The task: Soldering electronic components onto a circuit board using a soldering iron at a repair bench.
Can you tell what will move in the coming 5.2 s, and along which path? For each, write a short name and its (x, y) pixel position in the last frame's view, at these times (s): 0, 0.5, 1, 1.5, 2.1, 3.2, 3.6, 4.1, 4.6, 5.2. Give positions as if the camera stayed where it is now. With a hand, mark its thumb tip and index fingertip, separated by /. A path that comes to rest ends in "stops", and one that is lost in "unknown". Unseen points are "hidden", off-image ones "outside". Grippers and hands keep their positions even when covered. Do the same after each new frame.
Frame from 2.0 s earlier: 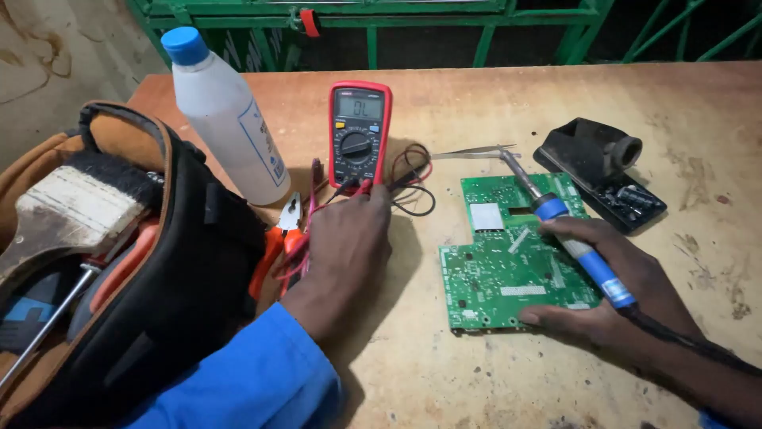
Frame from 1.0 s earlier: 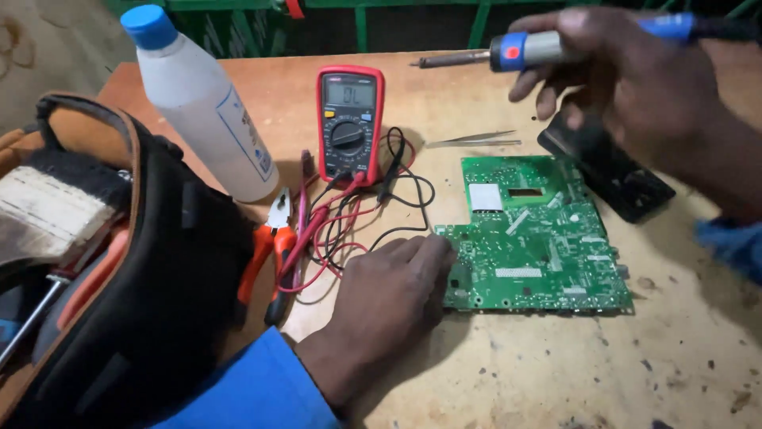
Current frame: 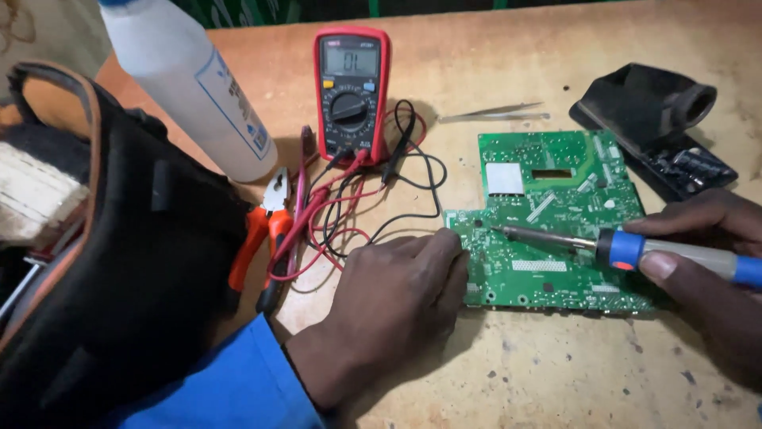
blue and grey soldering iron: (627, 251) (630, 258) (630, 266) (631, 267) (634, 265) (632, 271) (633, 271) (632, 275) (631, 279) (623, 292)
left hand: (466, 262)/(440, 274) (464, 263)/(440, 269) (463, 262)/(439, 266) (463, 262)/(441, 269) (463, 263)/(441, 265) (464, 273)/(447, 275) (464, 269)/(445, 269) (461, 267)/(442, 272) (448, 282)/(444, 275) (464, 265)/(445, 269)
right hand: (648, 262)/(636, 236) (644, 264)/(641, 237) (650, 278)/(644, 243) (648, 277)/(642, 244) (650, 277)/(641, 247) (648, 284)/(639, 253) (653, 281)/(644, 250) (649, 291)/(635, 251) (646, 300)/(633, 258) (640, 324)/(620, 279)

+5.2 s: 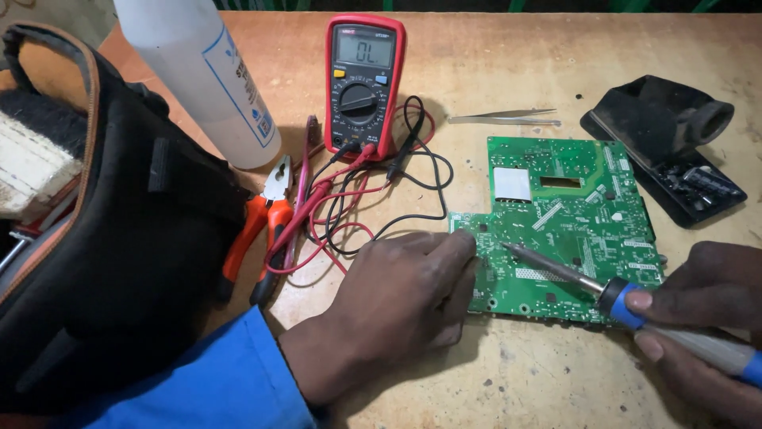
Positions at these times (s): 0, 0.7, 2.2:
blue and grey soldering iron: (630, 306) (628, 307) (650, 306)
left hand: (471, 268)/(451, 270) (473, 272)/(452, 274) (489, 263)/(472, 267)
right hand: (645, 340)/(628, 293) (646, 342)/(630, 295) (649, 331)/(656, 334)

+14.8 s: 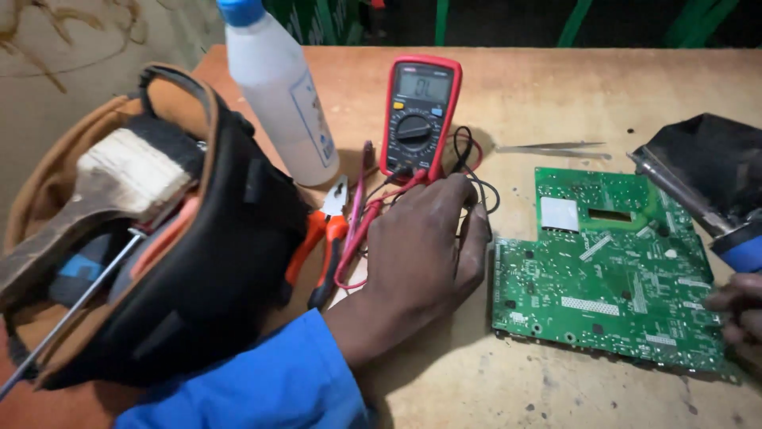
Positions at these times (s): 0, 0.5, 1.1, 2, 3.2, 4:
blue and grey soldering iron: (742, 250) (666, 267) (698, 269) (701, 281) outside (756, 287)
green circuit board: (608, 267) (597, 277) (631, 279) (625, 269) (745, 209) (641, 271)
left hand: (478, 211)/(467, 214) (463, 247)/(457, 230) (500, 264)/(506, 249) (516, 239)/(551, 273) (662, 221)/(664, 201) (533, 236)/(581, 265)
right hand: (733, 284)/(709, 303) (613, 380)/(644, 289) (633, 364)/(685, 306) (644, 375)/(684, 312) outside (679, 367)/(743, 332)

